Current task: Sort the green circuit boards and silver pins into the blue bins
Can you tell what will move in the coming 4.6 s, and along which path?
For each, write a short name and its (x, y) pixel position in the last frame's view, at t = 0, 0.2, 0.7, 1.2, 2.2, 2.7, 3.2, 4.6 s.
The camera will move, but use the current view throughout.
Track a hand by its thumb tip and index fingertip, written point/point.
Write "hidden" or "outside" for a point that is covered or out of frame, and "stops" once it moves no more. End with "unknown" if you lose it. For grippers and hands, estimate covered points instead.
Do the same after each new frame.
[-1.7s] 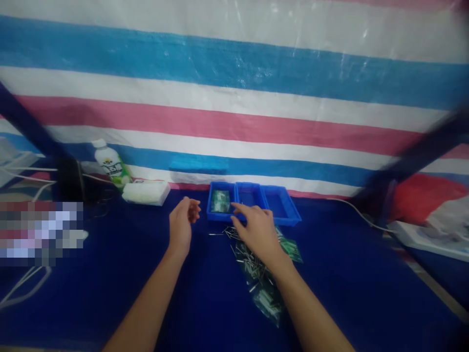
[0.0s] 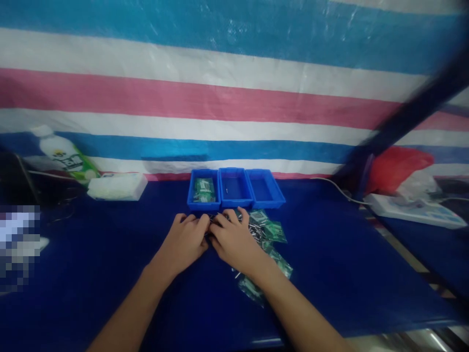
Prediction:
green circuit board in clear bag: (259, 217) (259, 217) (259, 217) (258, 218) (256, 218) (257, 216) (237, 210) (212, 212)
left hand: (199, 234)/(204, 235) (199, 234)/(205, 234) (208, 223)/(206, 224) (215, 224)/(216, 212) (216, 229)/(219, 221) (219, 229)/(222, 222) (225, 227)/(222, 208) (212, 214)/(211, 217)
right hand: (214, 235)/(210, 233) (215, 233)/(211, 232) (218, 221)/(214, 226) (257, 193)/(252, 196) (259, 215)/(270, 222) (262, 211)/(266, 217) (247, 207)/(248, 209) (221, 215)/(214, 212)

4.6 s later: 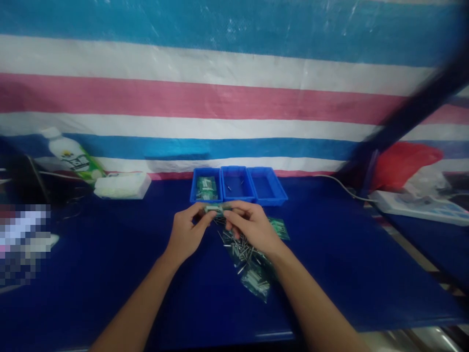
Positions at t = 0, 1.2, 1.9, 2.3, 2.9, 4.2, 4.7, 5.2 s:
green circuit board in clear bag: (214, 209) (207, 187) stops
left hand: (214, 211)/(213, 214) (200, 192)/(198, 189) (212, 203)/(211, 194) (217, 205)/(217, 199) (224, 211)/(225, 212) (223, 215)/(226, 215) (216, 216)/(222, 214) (223, 220)/(228, 219)
right hand: (222, 212)/(216, 209) (275, 225)/(273, 218) (250, 226)/(248, 227) (255, 217)/(257, 220) (235, 205)/(237, 213) (249, 193)/(248, 201) (242, 224)/(241, 226) (247, 216)/(248, 219)

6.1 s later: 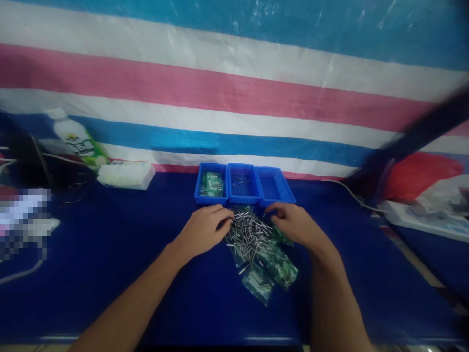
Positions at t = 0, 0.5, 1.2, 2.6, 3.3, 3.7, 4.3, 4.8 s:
green circuit board in clear bag: (282, 236) hidden hidden (286, 233) (235, 208) (229, 198) (228, 193) (213, 180)
left hand: (228, 220)/(234, 218) (229, 220)/(234, 219) (237, 219)/(237, 219) (225, 206)/(222, 216) (239, 219)/(237, 215) (228, 207)/(226, 198) (221, 200)/(221, 198) (207, 189)/(207, 181)
right hand: (275, 217)/(265, 214) (270, 221)/(268, 220) (249, 220)/(245, 220) (281, 232)/(278, 225) (236, 209)/(236, 193) (234, 200)/(234, 200) (244, 209)/(233, 197) (264, 193)/(258, 191)

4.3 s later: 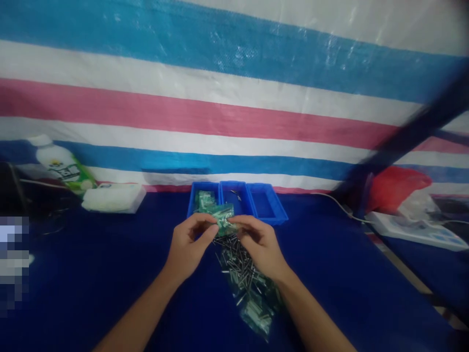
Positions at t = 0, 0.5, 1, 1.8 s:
green circuit board in clear bag: (222, 217) (206, 204) stops
left hand: (215, 225)/(215, 223) (200, 214)/(200, 205) (213, 225)/(211, 213) (227, 239)/(231, 238)
right hand: (239, 233)/(227, 221) (258, 216)/(252, 213) (251, 237)/(249, 238) (235, 232)/(236, 231)

